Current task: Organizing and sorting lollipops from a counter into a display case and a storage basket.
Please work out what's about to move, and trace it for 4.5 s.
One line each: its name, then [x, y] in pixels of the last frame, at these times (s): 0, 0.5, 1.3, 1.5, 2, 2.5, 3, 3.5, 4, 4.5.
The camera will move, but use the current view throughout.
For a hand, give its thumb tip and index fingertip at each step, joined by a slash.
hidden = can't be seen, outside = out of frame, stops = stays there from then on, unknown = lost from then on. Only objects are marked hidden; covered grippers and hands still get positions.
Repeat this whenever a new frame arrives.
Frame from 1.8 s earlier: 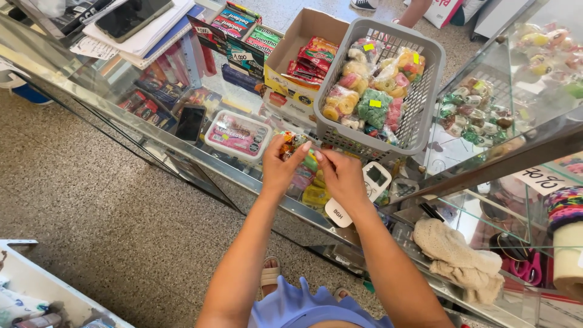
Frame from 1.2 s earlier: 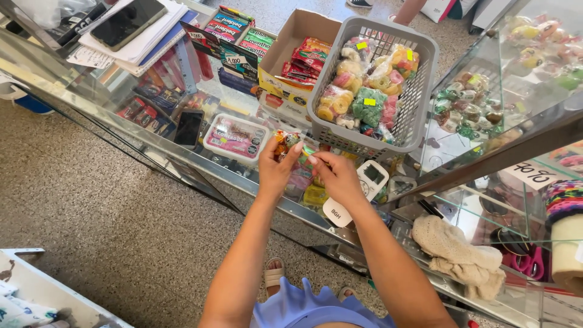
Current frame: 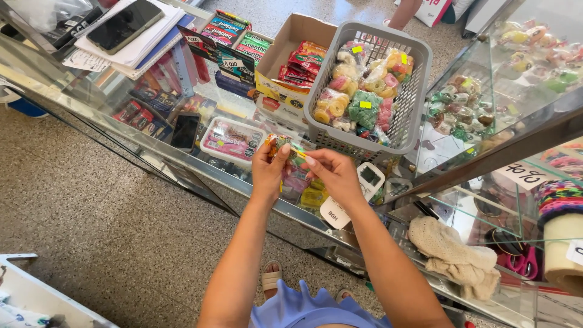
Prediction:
bunch of orange-wrapped lollipops: [277, 148] [278, 148] [280, 160] [280, 159] [280, 159] [280, 158] [279, 161] [282, 157] [284, 157] [291, 155]
green-wrapped lollipop with yellow stick: [288, 146] [291, 145] [290, 149] [290, 149] [292, 149] [291, 148] [293, 151] [299, 141] [291, 149] [302, 150]
left hand: [288, 145]/[284, 148] [293, 146]/[288, 146] [282, 147]/[288, 143] [281, 146]/[287, 141] [282, 144]/[283, 139] [285, 147]/[284, 142] [285, 143]/[284, 142] [292, 150]/[288, 143] [289, 153]/[292, 148] [294, 149]/[297, 149]
right hand: [308, 159]/[304, 154] [309, 159]/[311, 158] [307, 172]/[299, 161] [304, 175]/[299, 164] [297, 178]/[294, 162] [303, 169]/[295, 169] [317, 153]/[310, 150] [317, 163]/[307, 158] [306, 180]/[296, 167] [321, 173]/[311, 169]

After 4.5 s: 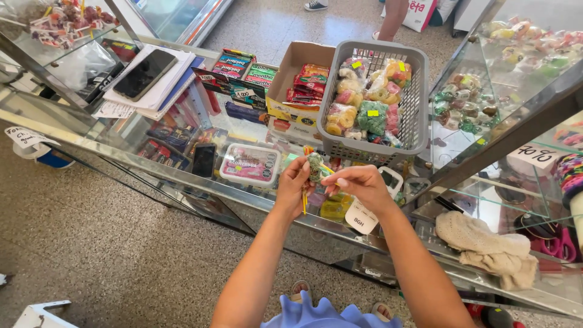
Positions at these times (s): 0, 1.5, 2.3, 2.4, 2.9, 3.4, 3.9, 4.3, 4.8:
bunch of orange-wrapped lollipops: [305, 169] outside outside outside outside outside outside outside outside
green-wrapped lollipop with yellow stick: [316, 163] outside outside outside hidden hidden hidden hidden hidden
left hand: [307, 163]/[310, 164] outside outside outside outside outside outside outside outside
right hand: [337, 182]/[327, 179] outside outside outside outside outside outside outside outside

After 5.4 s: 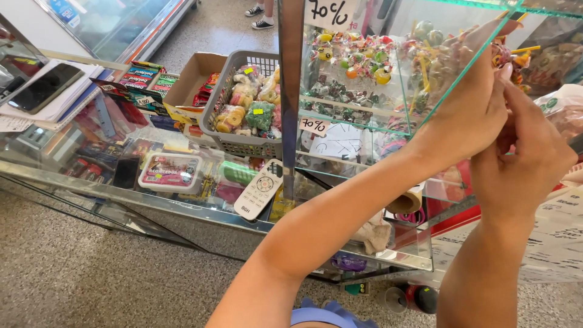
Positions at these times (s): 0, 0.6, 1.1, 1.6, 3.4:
bunch of orange-wrapped lollipops: [502, 57] [514, 64] [508, 58] hidden hidden
left hand: [507, 71]/[521, 27] [523, 70]/[533, 48] [547, 67]/[529, 37] [554, 81]/[521, 7] [555, 105]/[526, 36]
right hand: [496, 113]/[494, 87] [485, 121]/[501, 107] [504, 123]/[507, 152] [487, 108]/[485, 113] [473, 85]/[464, 63]

